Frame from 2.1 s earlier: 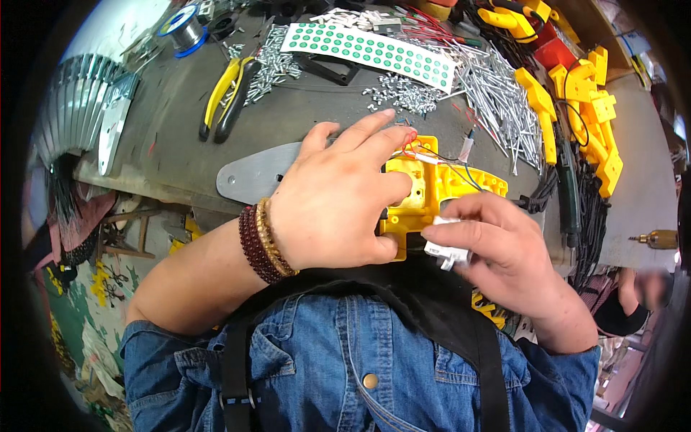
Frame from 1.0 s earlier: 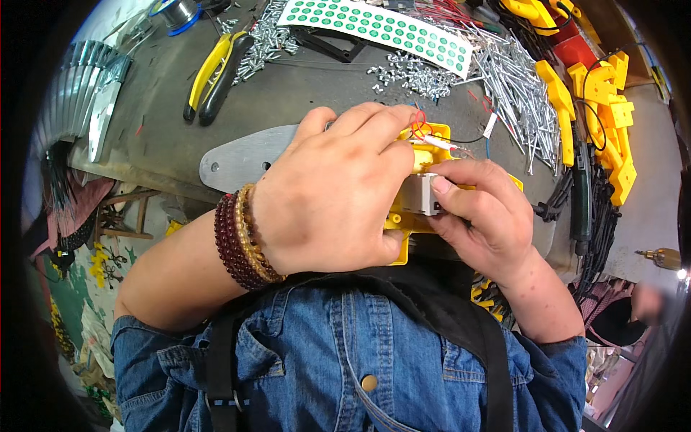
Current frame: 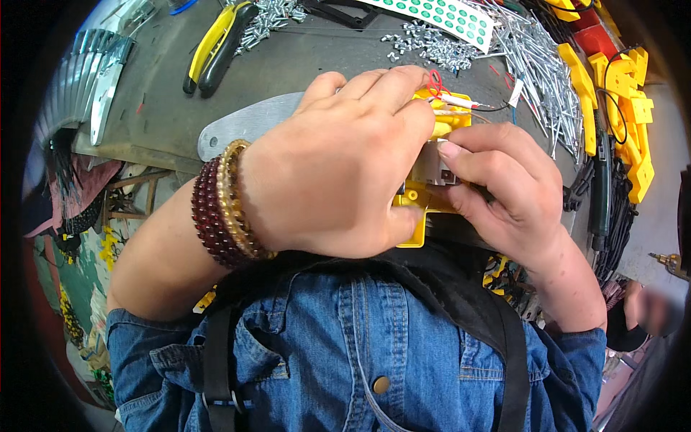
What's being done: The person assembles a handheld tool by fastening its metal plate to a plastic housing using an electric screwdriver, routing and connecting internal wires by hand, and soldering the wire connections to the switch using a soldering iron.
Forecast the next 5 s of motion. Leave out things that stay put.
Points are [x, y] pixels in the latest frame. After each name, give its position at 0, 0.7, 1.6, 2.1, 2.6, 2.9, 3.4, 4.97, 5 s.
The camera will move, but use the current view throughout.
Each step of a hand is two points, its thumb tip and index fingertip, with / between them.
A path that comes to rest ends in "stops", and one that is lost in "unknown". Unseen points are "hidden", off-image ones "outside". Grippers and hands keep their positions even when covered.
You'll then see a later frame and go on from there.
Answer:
black and yellow soldering iron: outside outside outside hidden [569, 118] [558, 125] [527, 116] stops
thin silver solder wire: hidden hidden hidden [257, 60] [274, 56] [273, 58] [269, 55] [275, 51] [276, 51]
yellow tool housing with metal plate: [425, 173] [426, 166] [433, 156] stops
red wire with white sleeve: [453, 100] [453, 100] [453, 100] [453, 100] [453, 100] [453, 100] [453, 100] [443, 132] [443, 132]
left hand: [391, 204]/[422, 127] [392, 194]/[415, 132] [417, 18]/[417, 5] [372, 159]/[388, 143] [394, 132]/[407, 119] [391, 136]/[398, 123] [384, 138]/[392, 124] [411, 119]/[423, 107] [411, 121]/[423, 110]
right hand: [457, 185]/[449, 158] [461, 181]/[456, 161] [556, 198]/[566, 156] unknown

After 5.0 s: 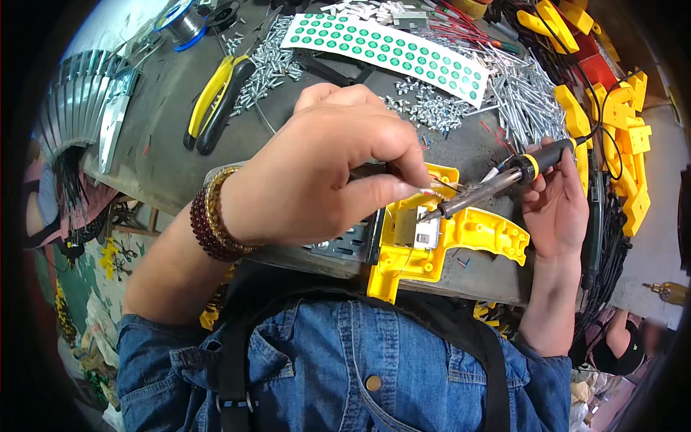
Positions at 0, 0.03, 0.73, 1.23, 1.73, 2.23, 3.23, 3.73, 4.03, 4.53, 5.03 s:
red wire with white sleeve: [425, 191] [425, 192] [418, 203] [413, 207] hidden hidden hidden hidden hidden hidden hidden
left hand: [392, 186]/[402, 178] [392, 189]/[402, 181] [381, 204]/[400, 190] [379, 206]/[396, 194] stops

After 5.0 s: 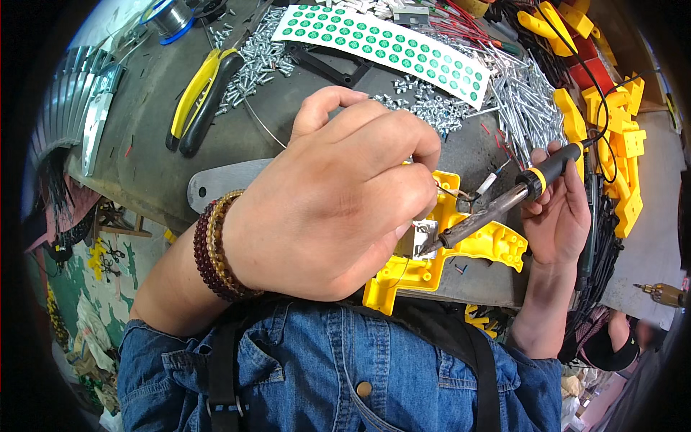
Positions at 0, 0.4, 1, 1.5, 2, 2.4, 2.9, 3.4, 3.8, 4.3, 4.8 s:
black and yellow soldering iron: [517, 192] [517, 191] [517, 191] [514, 188] [509, 183] [504, 179] [505, 178] [501, 179] [502, 181] [504, 183] [518, 188]
thin silver solder wire: [265, 129] [266, 128] [265, 128] [316, 140] [366, 154] [252, 170] [252, 152] [257, 158] [263, 151] hidden hidden
blue wire with white sleeve: [486, 184] [486, 184] [486, 184] [486, 184] [486, 184] [486, 184] [486, 184] [486, 184] [486, 184] [486, 184] [477, 153]
left hand: [379, 221]/[397, 209] [380, 221]/[397, 207] [382, 223]/[399, 205] [338, 176]/[327, 159] [330, 152]/[330, 142] [358, 248]/[361, 251] [368, 226]/[367, 223] [367, 228]/[369, 228] [379, 235]/[380, 229] [394, 154]/[386, 145] [470, 145]/[450, 130]
right hand: [573, 166]/[548, 140] [573, 166]/[548, 139] [573, 165]/[548, 139] [572, 163]/[548, 140] [571, 160]/[548, 141] [568, 158]/[544, 140] [566, 157]/[544, 141] [560, 156]/[535, 136] [563, 157]/[539, 142] [564, 161]/[541, 143] [582, 171]/[564, 147]

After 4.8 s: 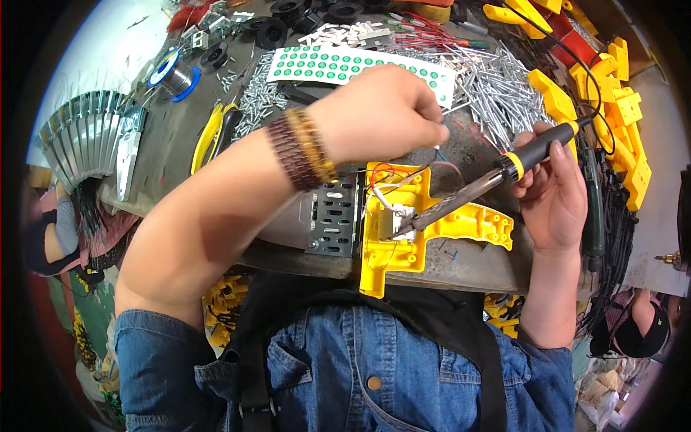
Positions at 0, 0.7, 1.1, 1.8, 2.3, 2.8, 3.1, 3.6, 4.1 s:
black and yellow soldering iron: [499, 174] [488, 171] [488, 174] [488, 174] [489, 175] [495, 173] [513, 173] [559, 1] outside
thin silver solder wire: hidden [250, 148] [252, 143] [259, 146] [267, 151] [273, 151] [268, 151] [276, 151] [268, 153]
blue wire with white sleeve: [437, 146] [393, 198] [387, 193] [387, 204] [388, 212] hidden hidden hidden hidden
left hand: [440, 142]/[423, 132] [379, 202]/[382, 189] [379, 187]/[379, 175] [364, 218]/[383, 207] [374, 226]/[386, 206] [376, 227]/[387, 210] [374, 226]/[385, 209] [388, 234]/[396, 209] [376, 225]/[390, 198]
right hand: [559, 144]/[538, 125] [542, 139]/[519, 129] [545, 139]/[520, 129] [541, 142]/[516, 127] [539, 142]/[515, 125] [546, 142]/[519, 125] [566, 141]/[535, 123] [567, 5]/outside [535, 4]/outside

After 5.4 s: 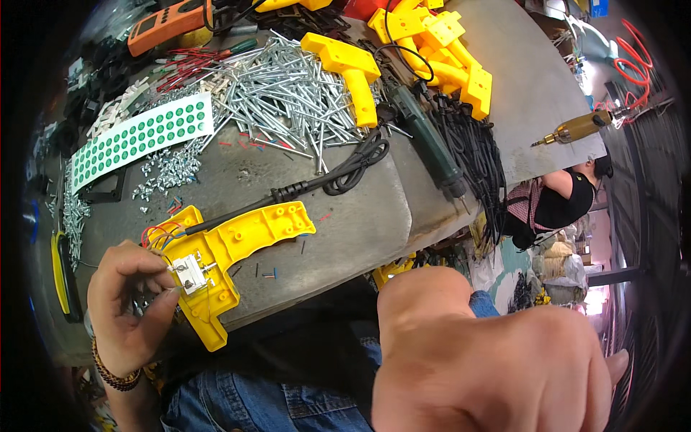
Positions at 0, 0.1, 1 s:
right hand: [642, 338]/[554, 396] [644, 342]/[556, 400] [463, 370]/[385, 373]

